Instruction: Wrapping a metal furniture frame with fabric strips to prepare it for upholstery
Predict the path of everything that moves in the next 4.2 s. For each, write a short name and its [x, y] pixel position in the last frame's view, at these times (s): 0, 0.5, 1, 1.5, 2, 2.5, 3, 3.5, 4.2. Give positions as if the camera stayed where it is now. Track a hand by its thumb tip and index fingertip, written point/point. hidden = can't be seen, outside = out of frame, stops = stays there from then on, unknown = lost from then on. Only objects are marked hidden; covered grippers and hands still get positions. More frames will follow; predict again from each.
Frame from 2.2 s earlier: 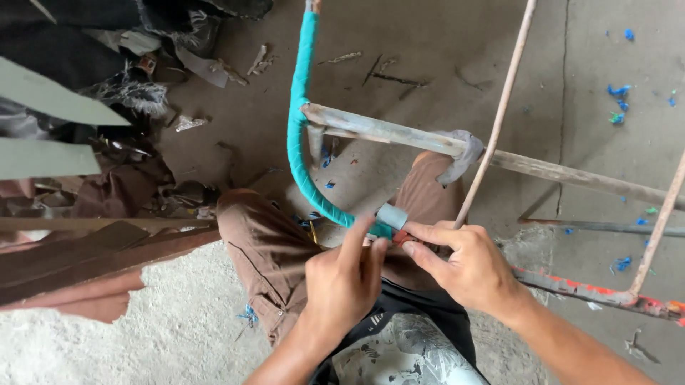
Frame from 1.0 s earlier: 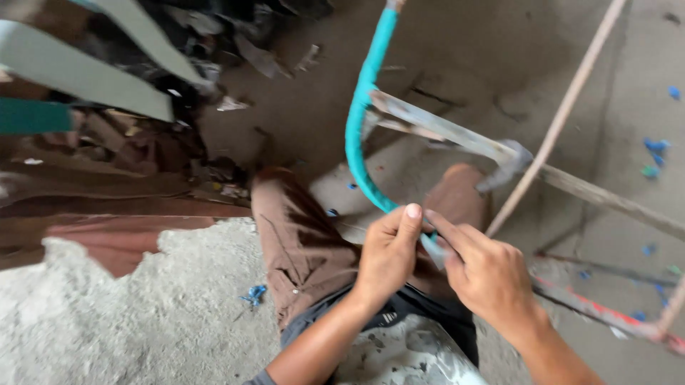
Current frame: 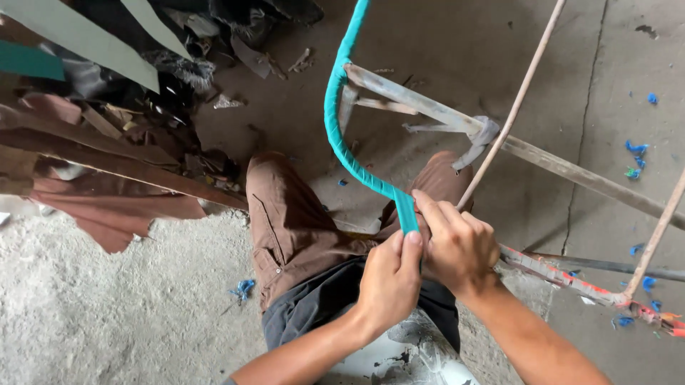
teal fabric strip: [406, 213] [399, 206] [411, 188] [417, 202] [417, 201] [417, 207] [411, 203] stops
left hand: [415, 232]/[409, 262] [403, 213]/[410, 216] [421, 180]/[387, 171] [405, 189]/[401, 205] [421, 206]/[415, 234] [424, 225]/[413, 247] [417, 214]/[404, 237] [410, 198]/[396, 185] [424, 196]/[397, 176]
right hand: [418, 221]/[416, 191] [416, 217]/[419, 202] [416, 206]/[420, 195] [425, 201]/[422, 194] [435, 209]/[425, 202] [427, 215]/[418, 188] [418, 201]/[408, 194] [421, 212]/[417, 182] [431, 213]/[422, 225]

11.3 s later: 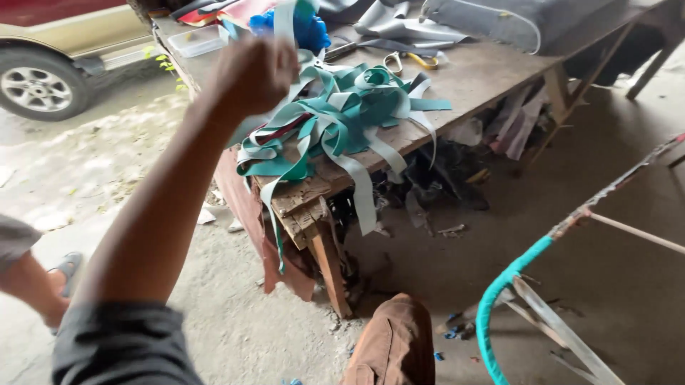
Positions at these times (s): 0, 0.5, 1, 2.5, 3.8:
teal fabric strip: [285, 27] [246, 126] [451, 303] [386, 342] outside
left hand: [287, 58]/[290, 71] [254, 50]/[259, 44] [384, 323]/[390, 310] outside outside

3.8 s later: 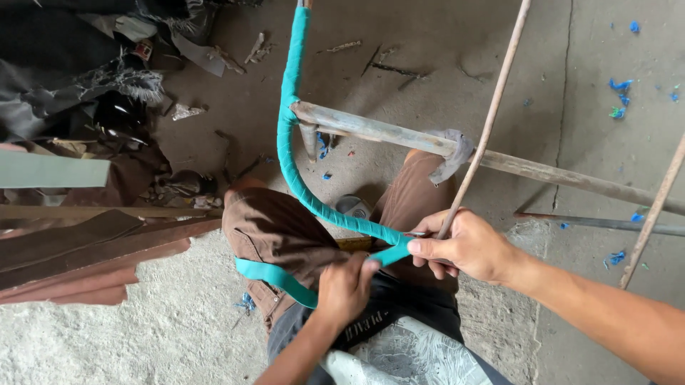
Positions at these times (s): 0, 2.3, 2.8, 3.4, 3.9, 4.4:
teal fabric strip: [305, 296] hidden [325, 227] [386, 279] [428, 211] [400, 229]

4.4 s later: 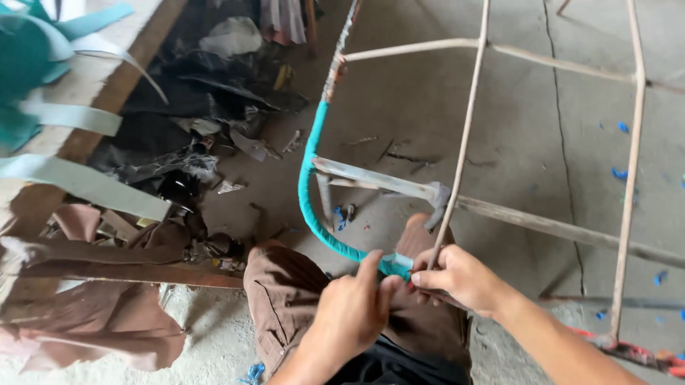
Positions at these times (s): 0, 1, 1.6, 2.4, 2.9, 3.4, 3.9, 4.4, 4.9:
teal fabric strip: [396, 265] [392, 306] [391, 272] [394, 297] [416, 259] [412, 260] [394, 324] [404, 300] [397, 317]
left hand: [395, 280]/[381, 257] [380, 324]/[364, 337] [397, 275]/[395, 292] [414, 259]/[404, 263] [373, 270]/[361, 273] [420, 261]/[406, 271] [362, 304]/[365, 272] [404, 313]/[410, 348] [387, 304]/[385, 327]
right hand: [410, 279]/[412, 284] [396, 281]/[398, 284] [407, 279]/[400, 280] [420, 299]/[411, 300] [421, 295]/[419, 303] [420, 285]/[434, 295] [419, 285]/[406, 283] [420, 286]/[436, 285] [421, 291]/[437, 286]

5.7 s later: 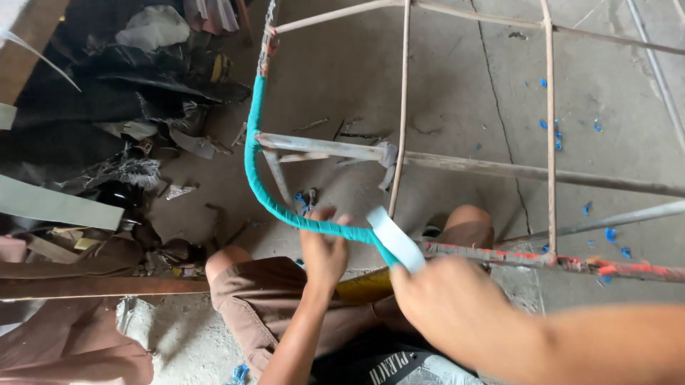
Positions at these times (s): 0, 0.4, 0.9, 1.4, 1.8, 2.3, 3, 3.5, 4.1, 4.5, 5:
teal fabric strip: [394, 241] [376, 260] [374, 271] [361, 269] [376, 285] [380, 227] [384, 257] [399, 295] [376, 280] [405, 242] [413, 249]
left hand: [346, 219]/[340, 203] [381, 261]/[391, 272] [369, 261]/[395, 281] [366, 289]/[377, 299] [390, 300]/[405, 314] [401, 234]/[408, 243] [381, 234]/[384, 221] [404, 258]/[405, 277] [359, 289]/[348, 321] [399, 211]/[398, 225] [399, 236]/[387, 235]
right hand: [423, 288]/[418, 289] outside/[400, 367] outside/[393, 376] [445, 331]/[456, 273] [400, 245]/[409, 241] [400, 236]/[409, 244] [402, 223]/[397, 222] [390, 371]/[399, 344] [388, 248]/[402, 248] [410, 217]/[403, 212] [441, 259]/[459, 249]

